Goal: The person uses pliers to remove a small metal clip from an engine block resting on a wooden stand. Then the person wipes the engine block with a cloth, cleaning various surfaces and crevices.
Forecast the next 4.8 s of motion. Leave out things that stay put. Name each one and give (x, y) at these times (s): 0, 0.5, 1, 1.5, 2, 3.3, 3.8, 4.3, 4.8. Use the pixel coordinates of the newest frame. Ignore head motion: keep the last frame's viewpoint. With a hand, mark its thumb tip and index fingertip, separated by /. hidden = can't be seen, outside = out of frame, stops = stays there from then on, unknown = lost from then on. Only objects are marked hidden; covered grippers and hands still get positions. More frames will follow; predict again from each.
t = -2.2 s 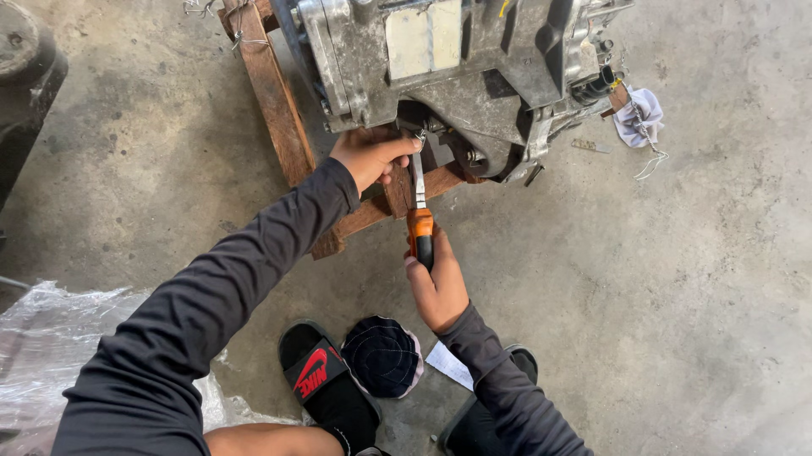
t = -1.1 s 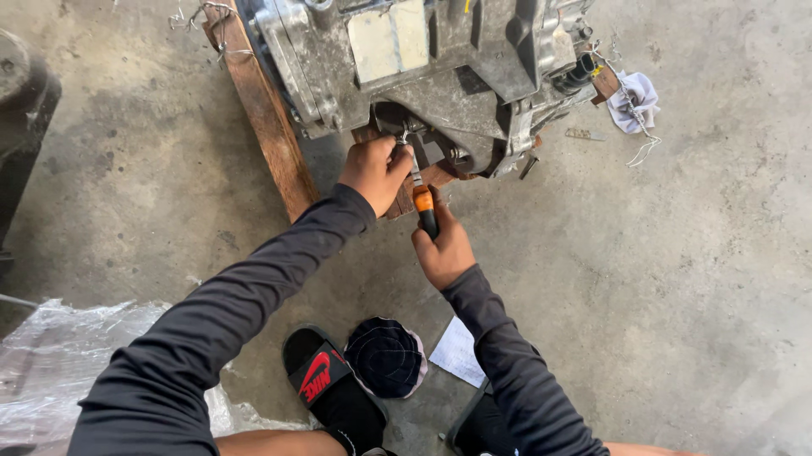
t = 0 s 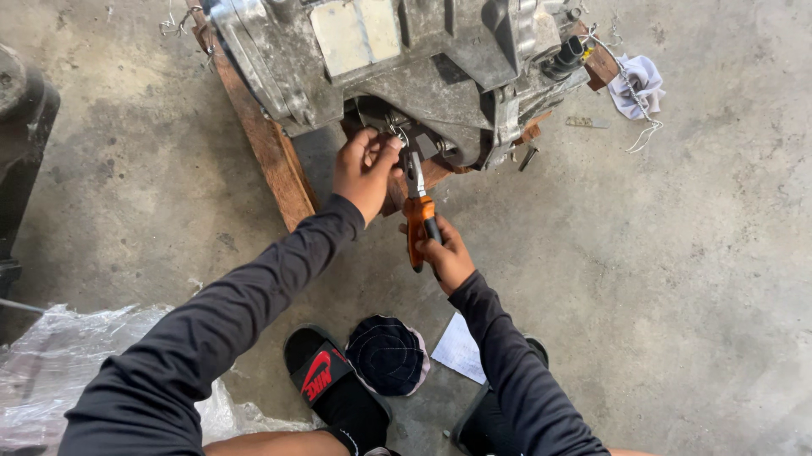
orange and black pliers: (419, 209) (415, 208) (413, 210) (410, 209) (402, 188) (427, 202) (429, 201) (425, 205) (370, 233)
small twisted metal wire clip: (397, 134) (392, 139) (387, 142) (382, 137) (380, 141) (376, 137) (384, 137) (387, 142) (365, 135)
left hand: (395, 145)/(395, 149) (384, 139)/(387, 146) (381, 143)/(382, 148) (392, 153)/(384, 154) (386, 151)/(384, 156) (372, 145)/(374, 149) (378, 144)/(377, 142) (383, 142)/(379, 144) (368, 142)/(366, 129)
right hand: (421, 245)/(411, 212) (420, 249)/(407, 215) (411, 248)/(415, 223) (410, 245)/(420, 234) (403, 221)/(411, 200) (417, 226)/(420, 219) (419, 225)/(421, 218) (416, 232)/(418, 224) (389, 264)/(368, 250)

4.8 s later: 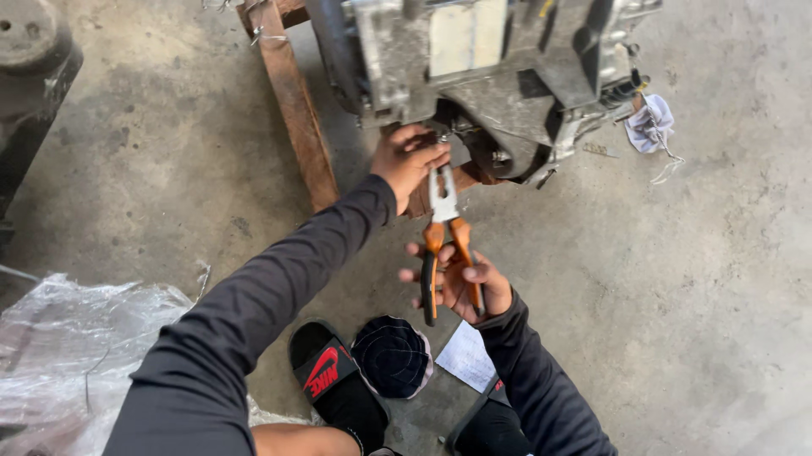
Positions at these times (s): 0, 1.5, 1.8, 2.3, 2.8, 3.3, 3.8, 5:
orange and black pliers: (447, 238) (497, 278) (485, 259) (492, 218) (489, 213) (486, 206) (485, 301) (516, 299)
round navy and pink cloth: (392, 357) (392, 357) (392, 357) (392, 357) (392, 357) (392, 357) (392, 357) (450, 293)
small twisted metal wire clip: (441, 138) (463, 138) (463, 138) (464, 137) (465, 134) (460, 137) (473, 230) (592, 214)
left hand: (436, 146)/(433, 132) (411, 121)/(401, 104) (423, 105)/(431, 95) (436, 119)/(445, 120) (455, 123)/(461, 136) (459, 117)/(476, 119) (398, 79)/(417, 87) (432, 295)/(430, 274)
right hand: (466, 272)/(442, 255) (526, 322)/(481, 284) (505, 298)/(477, 279) (529, 244)/(498, 236) (527, 241)/(489, 231) (511, 236)/(496, 227) (498, 331)/(489, 319) (498, 297)/(528, 290)

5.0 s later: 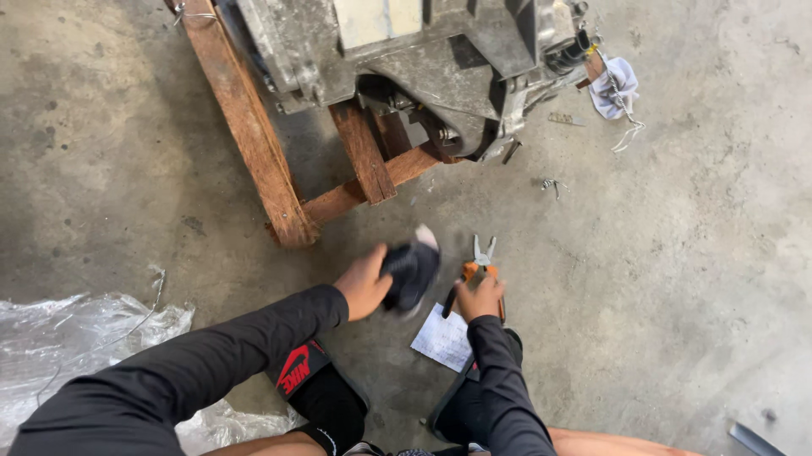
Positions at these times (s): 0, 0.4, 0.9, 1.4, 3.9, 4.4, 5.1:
round navy and pink cloth: (409, 272) (357, 116) (436, 117) (412, 126) (553, 129) (551, 158) (545, 148)
left hand: (388, 276)/(385, 255) (348, 97)/(334, 78) (443, 131)/(447, 133) (452, 157)/(434, 123) unknown
right hand: (460, 273)/(490, 264) (580, 100)/(620, 60) outside outside (545, 108)/(558, 92) (545, 139)/(536, 105) (536, 159)/(527, 126)

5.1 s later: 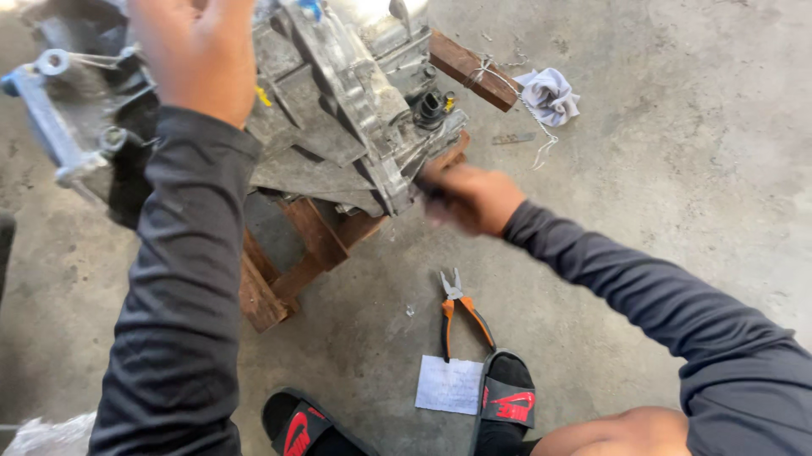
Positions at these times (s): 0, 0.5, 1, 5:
round navy and pink cloth: (438, 196) (424, 203) (429, 188) (436, 168)
left hand: outside (175, 5)/(159, 9) (155, 6)/(140, 11) outside/(134, 20)
right hand: (447, 203)/(424, 178) (433, 191)/(424, 164) (435, 196)/(412, 181) (451, 182)/(428, 167)

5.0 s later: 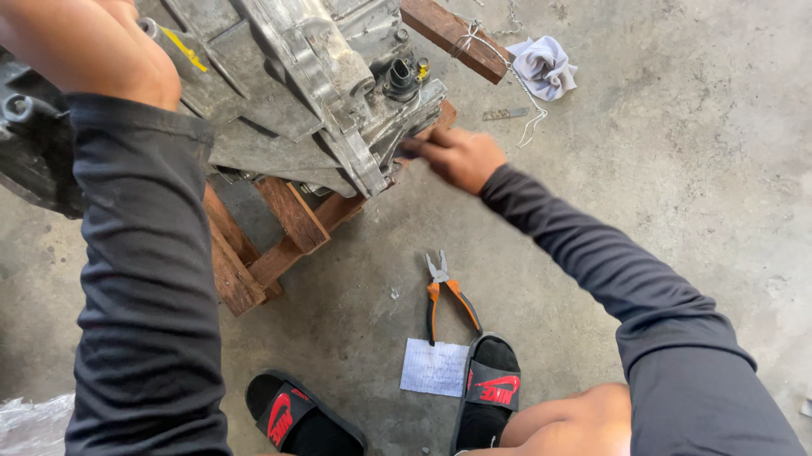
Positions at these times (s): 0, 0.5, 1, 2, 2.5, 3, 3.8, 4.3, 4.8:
round navy and pink cloth: (416, 147) (423, 134) (446, 125) (560, 21) (599, 2) (387, 33) (352, 57) (264, 122) (349, 197)
right hand: (433, 162)/(408, 146) (434, 154)/(410, 142) (456, 130)/(449, 108) (573, 33)/(579, 15) outside (419, 42)/(388, 31) (392, 75)/(342, 49) (306, 171)/(264, 137) (366, 168)/(340, 149)

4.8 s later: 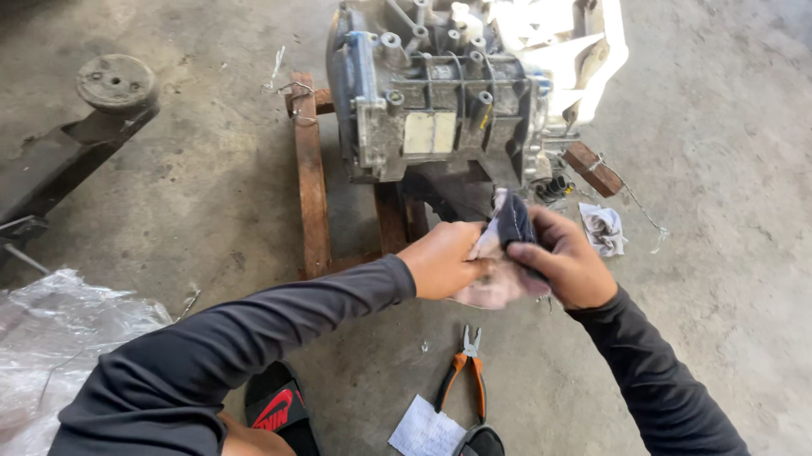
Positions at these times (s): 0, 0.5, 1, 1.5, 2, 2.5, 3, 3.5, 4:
round navy and pink cloth: (505, 251) (339, 82) (325, 22) (341, 151) (302, 116) (351, 222) (317, 149) (720, 218) (540, 122)
left hand: (490, 267)/(496, 236) (353, 134)/(348, 106) (321, 53)/(342, 49) (336, 138)/(359, 144) (315, 121)/(319, 114) (354, 189)/(371, 186) (297, 127)/(302, 119) (568, 170)/(587, 144) (381, 42)/(376, 7)
right hand: (530, 238)/(512, 217) (567, 165)/(575, 135) (543, 165)/(551, 133) (546, 162)/(550, 133) (550, 161)/(554, 132) (554, 163)/(554, 139) unknown

